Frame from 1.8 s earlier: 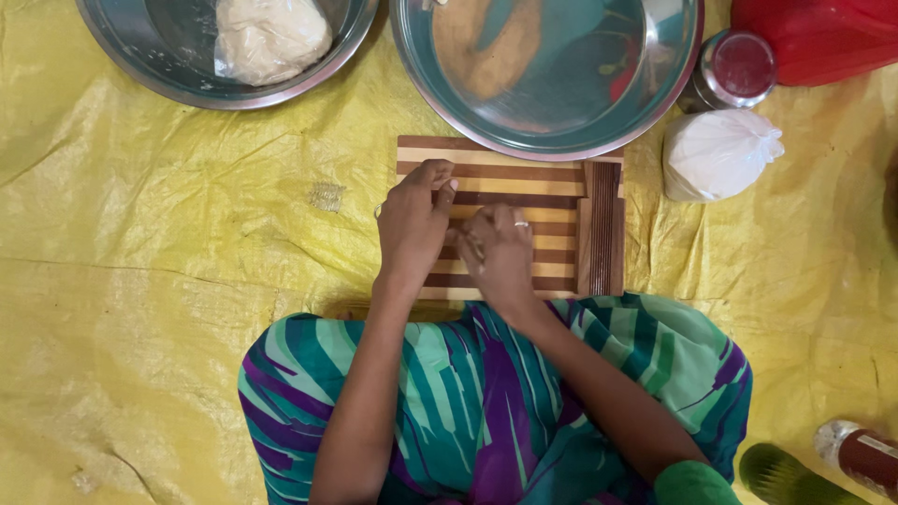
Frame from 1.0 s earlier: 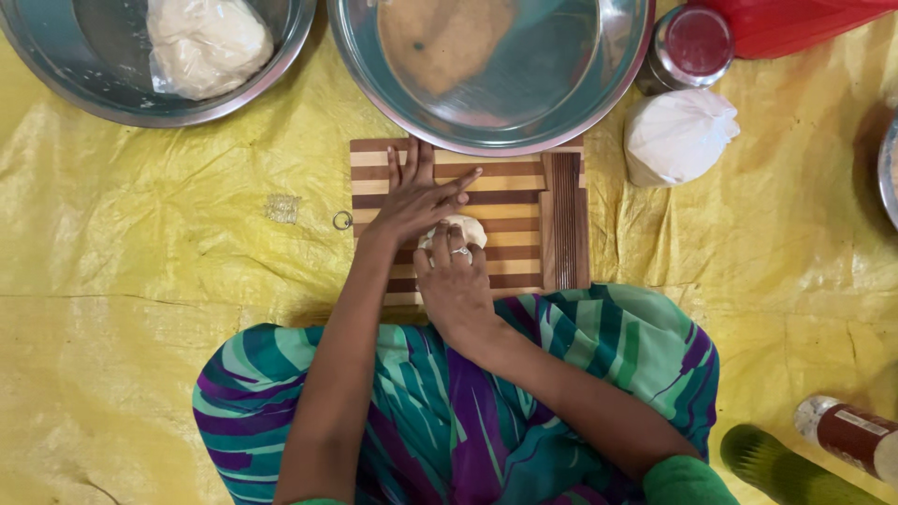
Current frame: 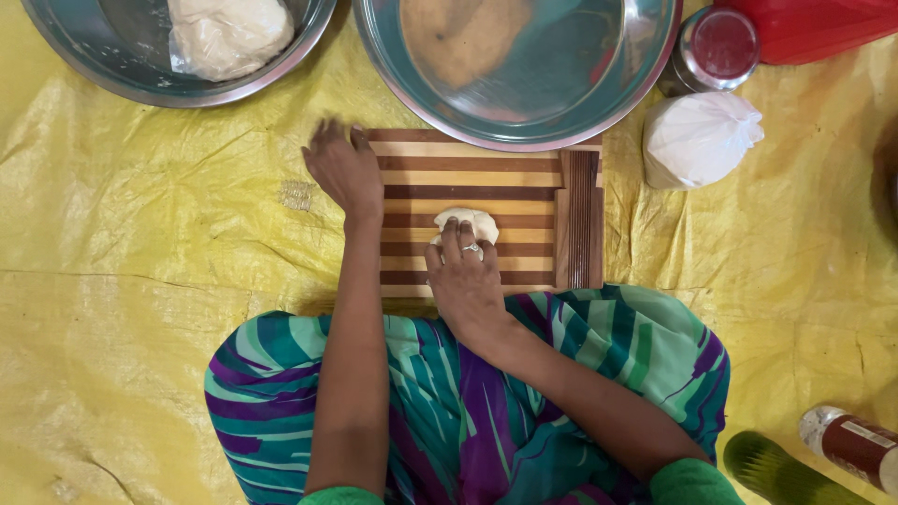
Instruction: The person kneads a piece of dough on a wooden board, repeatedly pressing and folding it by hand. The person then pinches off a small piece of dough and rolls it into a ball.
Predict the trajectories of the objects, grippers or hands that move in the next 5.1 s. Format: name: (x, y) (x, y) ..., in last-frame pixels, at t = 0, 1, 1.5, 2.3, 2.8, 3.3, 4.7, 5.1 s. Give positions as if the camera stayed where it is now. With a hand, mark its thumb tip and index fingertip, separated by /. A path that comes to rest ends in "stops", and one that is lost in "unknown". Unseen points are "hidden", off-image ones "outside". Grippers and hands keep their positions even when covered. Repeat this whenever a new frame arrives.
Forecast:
small piece of dough: (466, 230) (474, 247) (466, 242) (453, 212) (480, 201) (442, 236) (444, 219) (458, 221)
left hand: (357, 128)/(339, 118) (526, 199)/(522, 159) (341, 152)/(312, 136) (383, 188)/(370, 196) (368, 163)/(356, 161) (362, 153)/(356, 152) (355, 149)/(354, 147) (354, 146)/(353, 145)
right hand: (442, 273)/(442, 246) (445, 314)/(444, 269) (437, 303)/(441, 271) (449, 228)/(452, 198) (458, 227)/(483, 195) (413, 272)/(445, 193) (418, 253)/(414, 202) (463, 220)/(448, 214)

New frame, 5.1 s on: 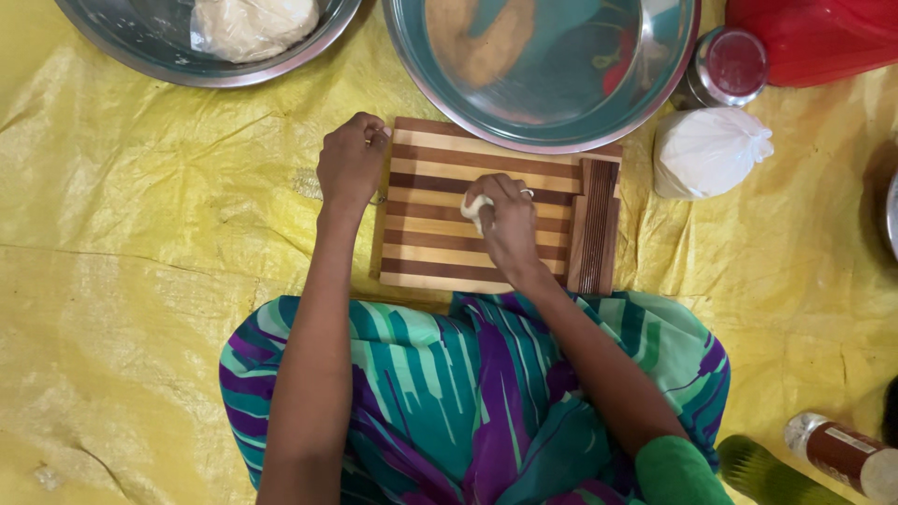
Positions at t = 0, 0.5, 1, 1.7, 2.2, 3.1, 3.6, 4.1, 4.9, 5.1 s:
small piece of dough: (481, 209) (488, 207) (467, 224) (479, 193) (478, 224) (459, 224) (499, 248) (476, 214) (494, 244) (517, 237)
left hand: (383, 130)/(380, 129) (385, 129)/(380, 128) (386, 129)/(383, 128) (426, 185)/(416, 151) (430, 213)/(431, 146) (426, 203)/(419, 155) (419, 232)/(415, 155) (425, 204)/(417, 158) (423, 234)/(417, 154) (416, 240)/(415, 154)
right hand: (486, 208)/(473, 202) (483, 223)/(465, 202) (425, 253)/(466, 196) (452, 193)/(481, 179) (450, 232)/(483, 211) (444, 209)/(451, 202) (477, 245)/(504, 228) (455, 203)/(471, 200) (471, 281)/(473, 247) (491, 270)/(494, 255)

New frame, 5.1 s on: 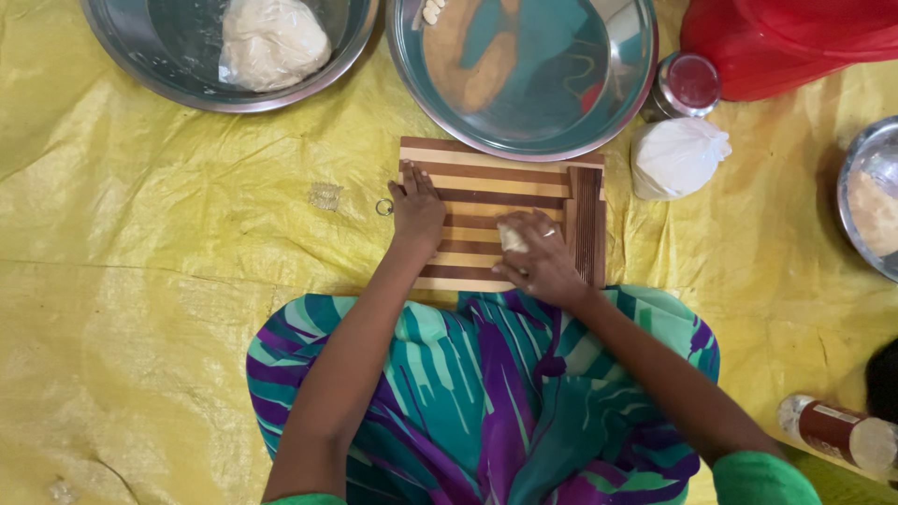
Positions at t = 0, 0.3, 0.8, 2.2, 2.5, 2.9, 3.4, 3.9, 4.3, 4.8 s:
small piece of dough: (516, 240) (496, 236) (468, 212) (459, 204) (460, 199) (494, 227) (493, 239) (489, 222) (495, 244) (490, 250)
left hand: (422, 252)/(419, 173) (424, 240)/(419, 174) (429, 212)/(420, 172) (423, 242)/(428, 178) (422, 249)/(421, 175) (424, 254)/(418, 172) (422, 231)/(419, 170) (422, 245)/(417, 170) (423, 247)/(418, 172) (426, 217)/(417, 167)
right hand: (494, 272)/(497, 258) (469, 241)/(499, 208) (446, 187)/(457, 192) (438, 181)/(450, 178) (438, 196)/(451, 189) (485, 264)/(478, 233) (470, 223)/(486, 208) (464, 188)/(476, 195) (470, 269)/(485, 229) (482, 261)/(479, 242)

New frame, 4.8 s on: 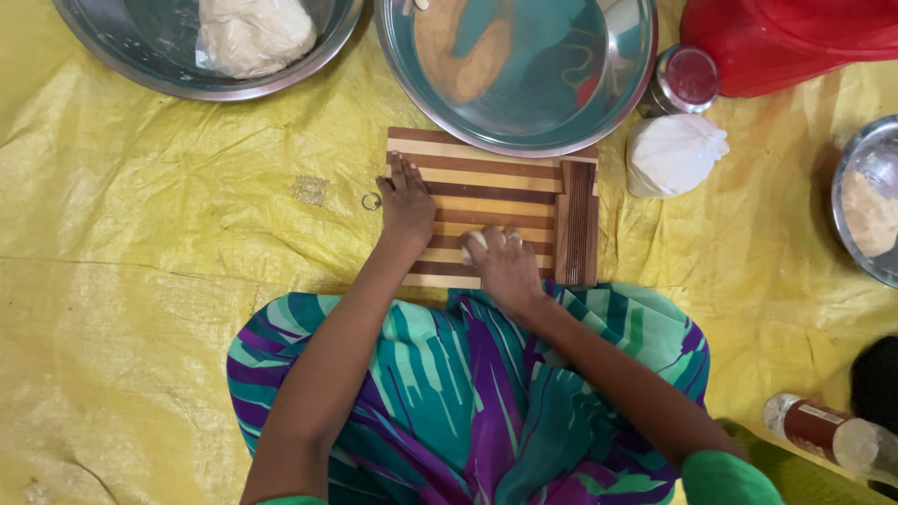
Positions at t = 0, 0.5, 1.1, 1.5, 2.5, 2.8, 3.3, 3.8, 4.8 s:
small piece of dough: (483, 247) (503, 209) (481, 200) (467, 179) (478, 216) (464, 201) (465, 214) (473, 246) (478, 194)
left hand: (418, 211)/(409, 160) (411, 247)/(407, 166) (419, 227)/(407, 163) (412, 246)/(406, 170) (414, 240)/(409, 168) (412, 236)/(410, 172) (416, 231)/(406, 171) (418, 210)/(407, 167) (416, 249)/(410, 169)
right hand: (474, 258)/(471, 239) (493, 201)/(505, 187) (446, 236)/(452, 202) (441, 182)/(458, 173) (440, 234)/(446, 210) (440, 191)/(457, 188) (431, 240)/(451, 196) (441, 270)/(450, 247) (443, 224)/(452, 190)

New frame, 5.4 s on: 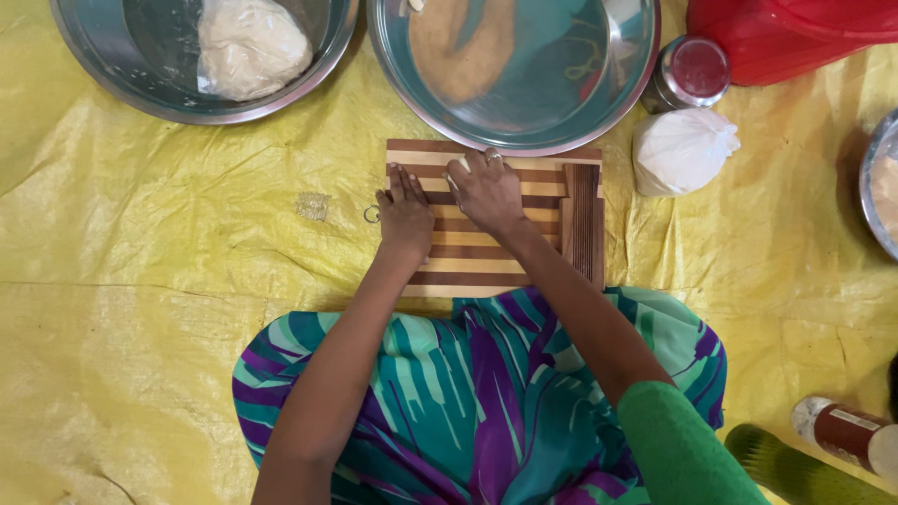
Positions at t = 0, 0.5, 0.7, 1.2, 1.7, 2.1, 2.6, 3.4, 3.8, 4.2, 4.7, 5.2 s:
small piece of dough: (470, 181) (480, 226) (470, 234) (467, 192) (485, 234) (478, 225) (470, 214) (471, 245) (493, 209) (479, 219) (477, 227) (472, 195)
left hand: (417, 260)/(408, 174) (420, 253)/(408, 173) (434, 235)/(407, 174) (418, 256)/(409, 174) stops
right hand: (448, 179)/(457, 173) (452, 265)/(455, 219) (446, 239)/(490, 197) (454, 187)/(450, 184) (470, 276)/(453, 241) (436, 205)/(454, 197) (438, 215)/(458, 199) (450, 246)/(468, 230) (483, 178)/(492, 198) (442, 221)/(467, 187) (459, 200)/(473, 209) (452, 215)/(475, 198)

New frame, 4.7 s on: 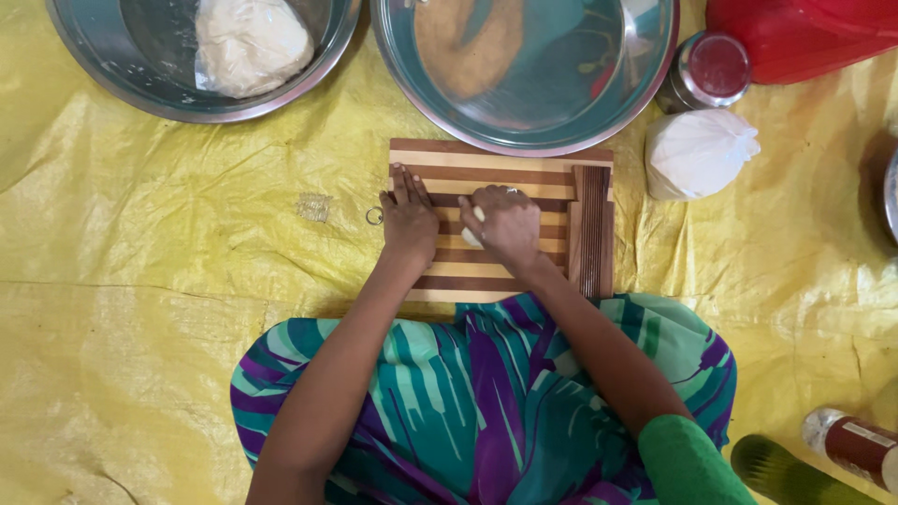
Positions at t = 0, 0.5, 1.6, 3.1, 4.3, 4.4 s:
small piece of dough: (481, 227) (476, 195) (489, 192) (475, 250) (493, 212) (482, 209)
left hand: (417, 249)/(411, 179) (419, 255)/(410, 177) (419, 256)/(410, 176) (422, 227)/(408, 176) (417, 262)/(410, 178) (419, 252)/(410, 174)
right hand: (463, 199)/(478, 208) (456, 214)/(480, 198) (470, 209)/(492, 192) (445, 271)/(449, 226) (450, 223)/(497, 183) (447, 224)/(477, 188)

